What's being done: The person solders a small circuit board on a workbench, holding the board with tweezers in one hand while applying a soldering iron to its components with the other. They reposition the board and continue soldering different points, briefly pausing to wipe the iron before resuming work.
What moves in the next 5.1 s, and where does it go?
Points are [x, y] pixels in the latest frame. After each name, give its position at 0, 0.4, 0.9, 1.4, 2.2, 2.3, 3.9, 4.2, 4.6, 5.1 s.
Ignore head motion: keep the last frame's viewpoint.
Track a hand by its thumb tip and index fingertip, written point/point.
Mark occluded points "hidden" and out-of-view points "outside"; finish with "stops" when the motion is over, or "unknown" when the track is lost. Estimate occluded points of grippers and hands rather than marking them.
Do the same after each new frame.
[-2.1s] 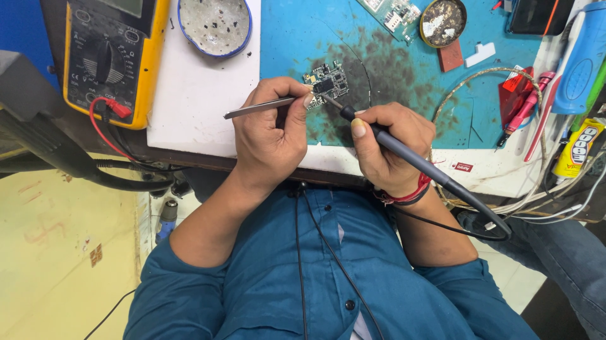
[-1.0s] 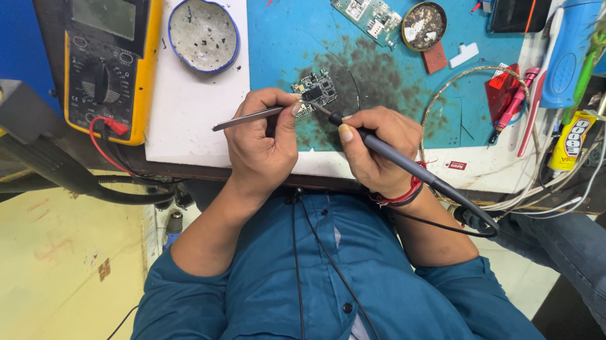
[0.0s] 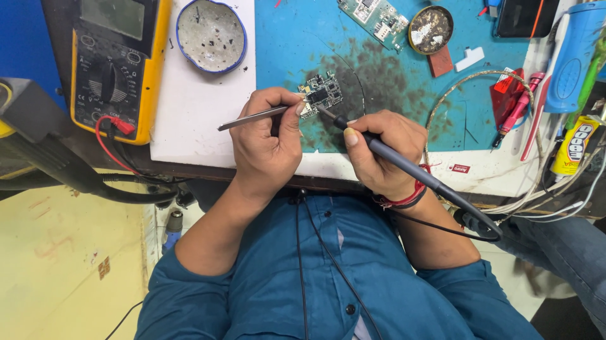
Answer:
grey soldering iron: [393, 156] [396, 155] [396, 155] [401, 154] [401, 154] [401, 154] [394, 132] [394, 129] [391, 131] [397, 128]
metal tweezers: [261, 115] [261, 115] [261, 115] [262, 115] [262, 114] [262, 114] hidden hidden [263, 263] [260, 291]
left hand: [299, 102]/[295, 99] [299, 103]/[295, 100] [299, 102]/[295, 99] [300, 103]/[296, 98] [300, 102]/[296, 97] [300, 102]/[295, 97] outside outside outside/[428, 334] [442, 251]/[481, 266]
right hand: [348, 126]/[356, 126] [351, 126]/[358, 125] [352, 125]/[359, 124] [356, 122]/[362, 123] [356, 122]/[363, 124] [354, 123]/[363, 125] [364, 99]/[374, 79] [366, 100]/[374, 83] [364, 104]/[372, 85] [368, 99]/[376, 85]

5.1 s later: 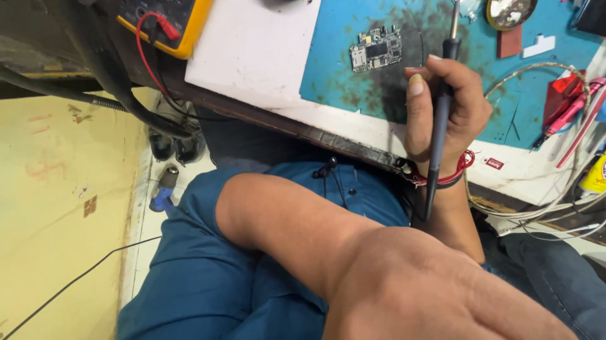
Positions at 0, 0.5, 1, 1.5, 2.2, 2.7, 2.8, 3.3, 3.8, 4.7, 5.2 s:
grey soldering iron: [441, 113] [434, 110] [388, 80] [415, 99] [474, 130] [456, 134] stops
metal tweezers: [288, 238] [286, 270] [276, 39] [308, 52] [294, 85] [334, 57] [334, 55] [336, 55] [329, 46] stops
small dark circuit board: [376, 50] [376, 50] [375, 50] [378, 60] [381, 63] stops
left hand: [483, 232]/[520, 254] [401, 214]/[415, 194] [286, 61]/[301, 58] [315, 65]/[320, 50] [331, 84]/[332, 63] [368, 62]/[364, 52] [368, 61]/[364, 53] [369, 57]/[367, 50] stops
right hand: [418, 79]/[431, 65] [408, 77]/[425, 59] [346, 67]/[401, 18] [386, 74]/[417, 40] [440, 96]/[443, 82] [424, 93]/[422, 92] stops

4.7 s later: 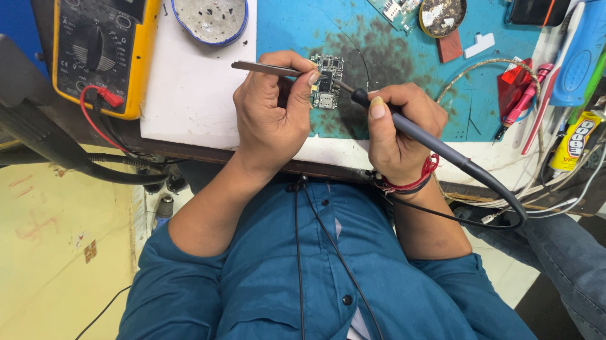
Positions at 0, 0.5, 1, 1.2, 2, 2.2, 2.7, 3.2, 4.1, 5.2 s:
metal tweezers: [276, 71] [273, 72] [272, 72] [273, 72] [273, 74] [272, 74] [272, 74] [273, 74] hidden [327, 5]
right hand: [377, 97]/[377, 100] [375, 98]/[375, 100] [374, 98]/[376, 100] [375, 98]/[375, 100] [373, 97]/[374, 97] [371, 97]/[373, 98] [370, 98]/[373, 100] [371, 96]/[373, 98] [379, 91]/[379, 90] [379, 88]/[379, 87]

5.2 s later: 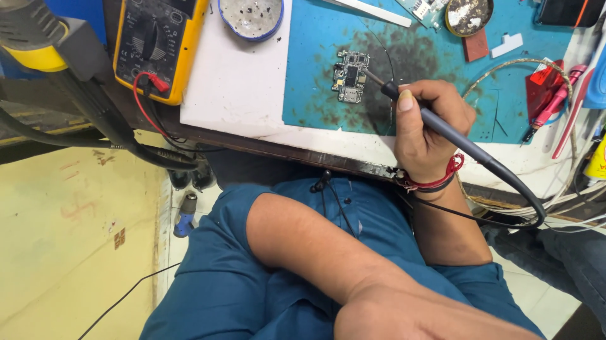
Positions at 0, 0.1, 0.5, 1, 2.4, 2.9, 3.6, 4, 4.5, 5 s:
grey soldering iron: [443, 127] [444, 128] [444, 129] [445, 118] [441, 141] [440, 140] [439, 141] stops
left hand: outside outside outside [364, 101]/[337, 68] [348, 98]/[354, 60] stops
right hand: [406, 90]/[406, 90] [407, 90]/[406, 89] [407, 91]/[407, 90] [422, 95]/[441, 77] [401, 104]/[406, 108] [400, 104]/[405, 108] [398, 103]/[404, 107] stops

